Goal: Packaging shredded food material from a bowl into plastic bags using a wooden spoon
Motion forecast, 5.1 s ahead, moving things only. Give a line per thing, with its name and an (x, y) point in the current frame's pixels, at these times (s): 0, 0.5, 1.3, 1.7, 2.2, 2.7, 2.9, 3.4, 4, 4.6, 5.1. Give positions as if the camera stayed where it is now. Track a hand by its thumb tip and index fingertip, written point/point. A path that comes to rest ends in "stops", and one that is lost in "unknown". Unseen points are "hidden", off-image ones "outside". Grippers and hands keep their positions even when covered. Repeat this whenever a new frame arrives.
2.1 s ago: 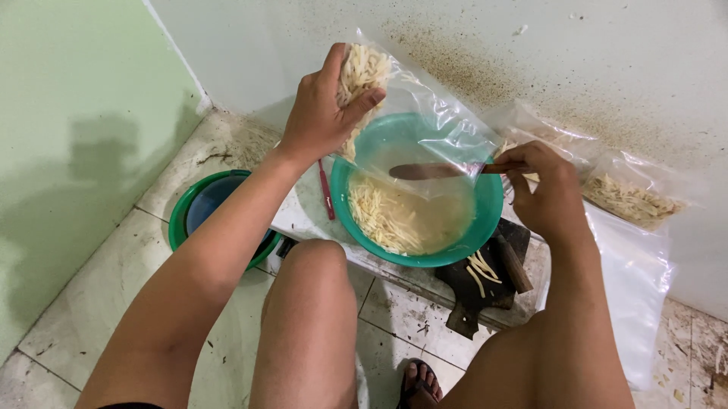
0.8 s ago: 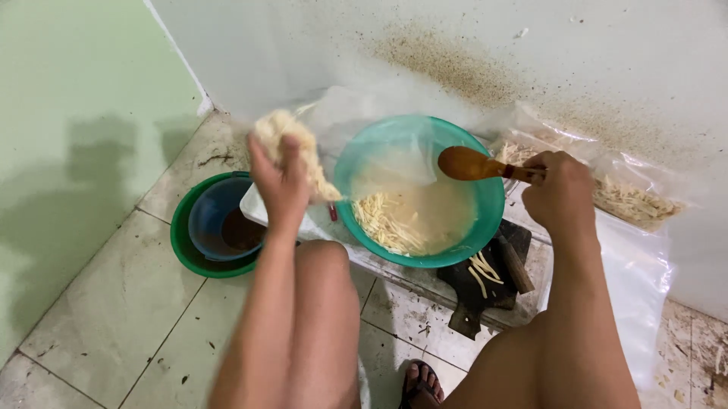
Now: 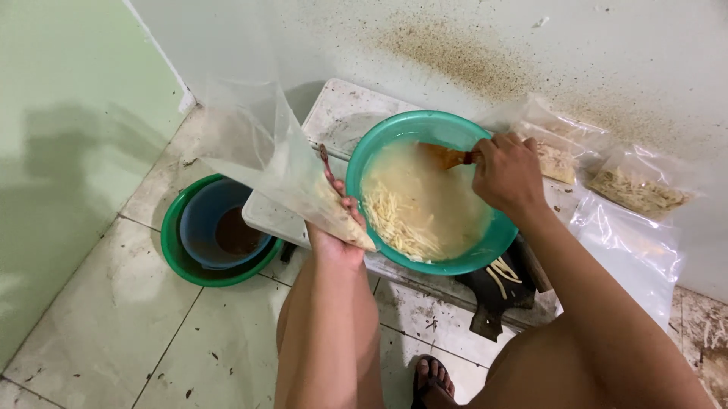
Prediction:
clear plastic bag of shredded food: (290, 173) (290, 173) (291, 172) (292, 168) (293, 168) (438, 156) (464, 156) (488, 164) (449, 155) (407, 161) (350, 156)
wooden spoon: (461, 157) (451, 198) (464, 190) (485, 181) (466, 210) (497, 220) (548, 223) (548, 223) (548, 223) (475, 219) (486, 167)
left hand: (304, 197)/(322, 173) (315, 200)/(326, 178) (315, 204)/(334, 184) (312, 207)/(337, 194) (300, 212)/(329, 190) (360, 195)/(349, 174) (381, 202)/(362, 178) (413, 203)/(399, 188) (392, 181)/(374, 178) (321, 168)/(354, 161) (330, 161)/(347, 149)
right hand: (480, 161)/(478, 156) (460, 191)/(471, 188) (488, 189)/(493, 178) (496, 184)/(507, 178) (478, 204)/(490, 196) (512, 201)/(528, 203) (500, 210)/(479, 180) (544, 196)/(522, 176) (532, 186)/(504, 172) (492, 212)/(494, 177) (501, 158)/(540, 163)

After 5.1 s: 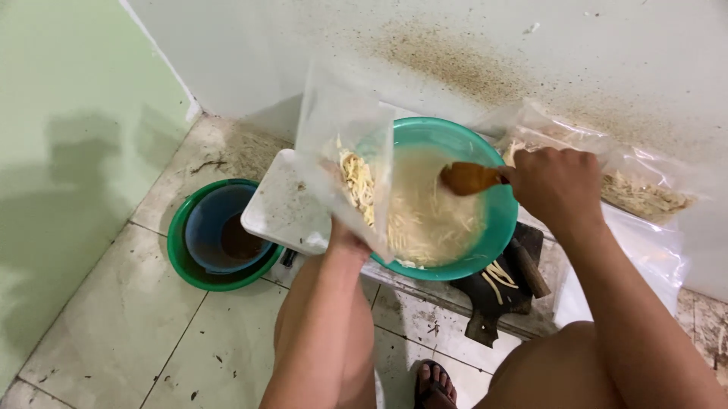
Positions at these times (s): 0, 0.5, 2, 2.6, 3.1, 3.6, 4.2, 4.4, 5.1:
clear plastic bag of shredded food: (347, 168) (337, 176) (330, 194) (376, 187) (320, 192) (324, 196) stops
wooden spoon: (483, 177) (455, 204) (449, 227) (470, 225) (447, 217) (444, 225) stops
left hand: (326, 174)/(345, 160) (321, 181)/(353, 170) (295, 172)/(339, 189) (287, 196)/(335, 213) (299, 179)/(343, 191) (311, 175)/(352, 190) (310, 172)/(356, 194) (308, 175)/(354, 195) (305, 182)/(339, 160)
right hand: (499, 168)/(538, 173) (466, 197)/(490, 200) (464, 214)/(488, 215) (492, 212)/(507, 212) (469, 206)/(490, 208) (463, 212)/(484, 215) (456, 211)/(483, 214) (463, 213)/(487, 217) (467, 207)/(492, 211)

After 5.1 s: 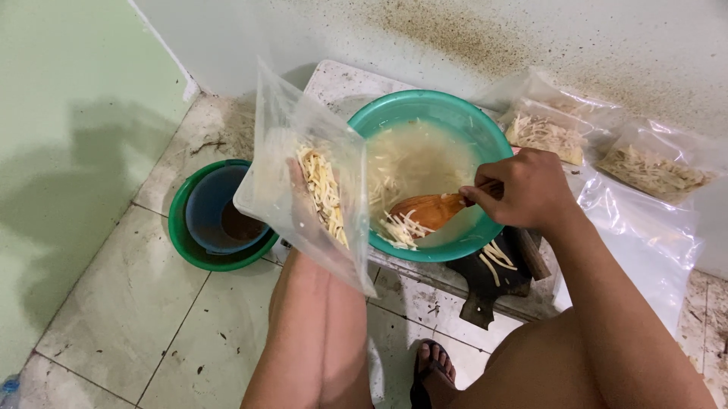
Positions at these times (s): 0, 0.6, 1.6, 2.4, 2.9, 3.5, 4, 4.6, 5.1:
clear plastic bag of shredded food: (313, 182) (326, 179) (355, 183) (382, 171) (365, 168) (390, 167) (388, 163) (391, 160) (397, 164)
wooden spoon: (444, 207) (438, 212) (493, 167) (530, 151) (525, 156) (606, 107) (588, 78) (407, 117) (403, 114)
left hand: (293, 165)/(330, 141) (293, 171)/(327, 158) (294, 167)/(327, 157) (299, 163)/(319, 175) (287, 167)/(319, 157) (304, 169)/(328, 174) (308, 166)/(331, 165) (309, 179)/(337, 174) (310, 189)/(337, 187)
right hand: (465, 190)/(492, 193) (458, 191)/(487, 199) (522, 158)/(545, 177) (562, 147)/(565, 161) (554, 148)/(570, 164) (652, 101)/(649, 116) (640, 53)/(642, 85) (433, 93)/(471, 83) (443, 86)/(453, 58)

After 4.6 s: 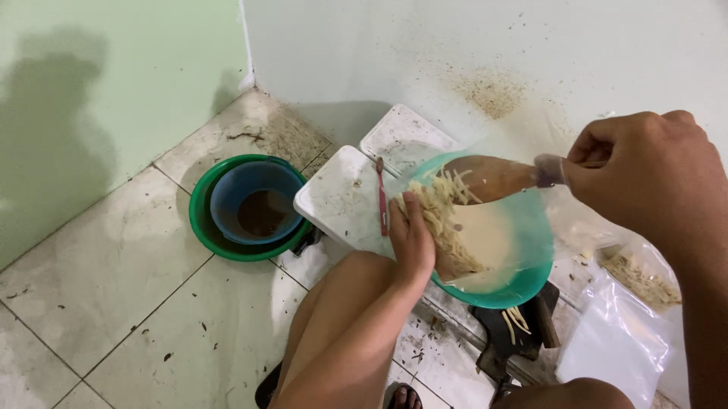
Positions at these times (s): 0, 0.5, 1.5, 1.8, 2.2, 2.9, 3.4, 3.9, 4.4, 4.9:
clear plastic bag of shredded food: (483, 204) (493, 209) (503, 218) (503, 224) (507, 222) (506, 223) (502, 224) (505, 225) (502, 227) (458, 191)
wooden spoon: (523, 176) (534, 174) (564, 189) (545, 195) (567, 189) (551, 196) (567, 208) (567, 223) (559, 232) (641, 207)
left hand: (408, 198)/(421, 201) (408, 207)/(424, 212) (410, 210)/(431, 214) (415, 215)/(433, 221) (420, 212)/(432, 218) (429, 211)/(432, 211) (426, 208)/(435, 214) (436, 207)/(435, 212) (439, 208)/(436, 203) (392, 181)/(395, 182)
right hand: (558, 165)/(592, 168) (583, 164)/(597, 147) (621, 179)/(628, 166) (596, 187)/(605, 172) (628, 176)/(633, 167) (605, 189)/(614, 177) (620, 200)/(626, 184) (615, 226)/(621, 208) (608, 235)/(614, 210) (717, 242)/(707, 222)

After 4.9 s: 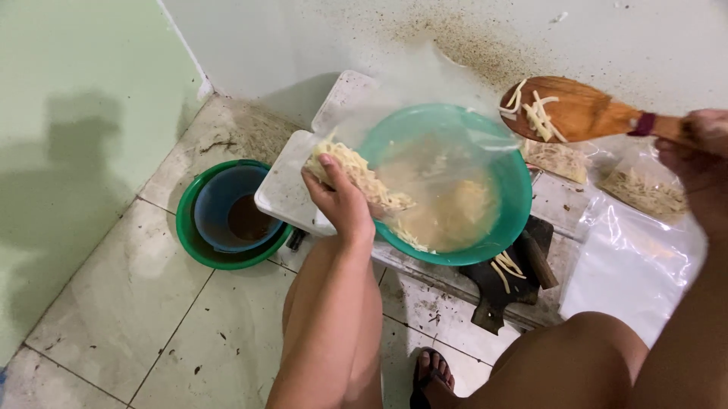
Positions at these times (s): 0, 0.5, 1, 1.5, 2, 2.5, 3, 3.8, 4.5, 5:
clear plastic bag of shredded food: (398, 153) (312, 171) (326, 176) (318, 172) (300, 175) (301, 172) (294, 179) (306, 177) (332, 165) (375, 162)
wooden spoon: (614, 117) (506, 167) (501, 160) (489, 177) (483, 209) (479, 212) (484, 209) (466, 212) (478, 209) (474, 222)
left hand: (322, 161)/(332, 160) (337, 143)/(376, 138) (377, 161)/(421, 160) (341, 158)/(387, 142) (311, 160)/(351, 139) (316, 162)/(354, 143) (320, 171)/(341, 144) (290, 168)/(348, 172) (292, 168)/(330, 160) (303, 162)/(305, 158)
right hand: (703, 137)/(690, 117) (540, 171)/(539, 164) (533, 158)/(531, 154) (516, 177)/(515, 174) (509, 204)/(505, 202) (503, 211)/(505, 205) (508, 207)/(516, 197) (486, 201)/(499, 203) (508, 202)/(514, 205) (494, 214)/(510, 210)

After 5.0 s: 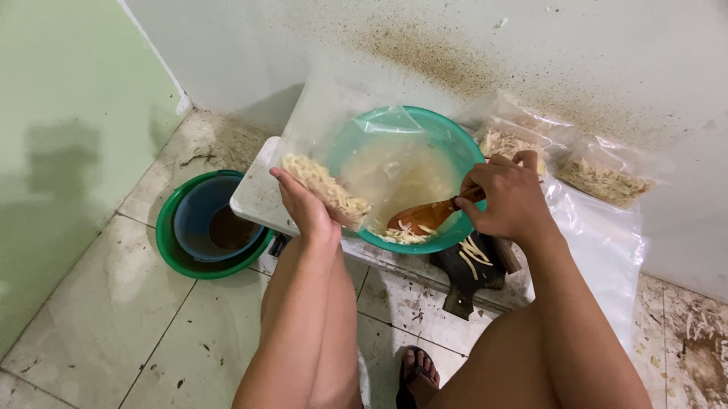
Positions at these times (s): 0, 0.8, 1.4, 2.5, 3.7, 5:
clear plastic bag of shredded food: (341, 159) (349, 156) (352, 159) (355, 158) (358, 160) (369, 159)
wooden spoon: (439, 211) (456, 199) (474, 190) (487, 179) (491, 180) (528, 145)
left hand: (271, 159)/(278, 159) (296, 152)/(293, 155) (289, 164)/(301, 162) (293, 159)/(308, 160) (293, 160)/(308, 161) (287, 169)/(313, 160)
right hand: (457, 202)/(471, 197) (481, 192)/(489, 196) (502, 190)/(508, 189) (516, 179)/(528, 181) (521, 178)/(532, 181) (564, 153)/(560, 153)

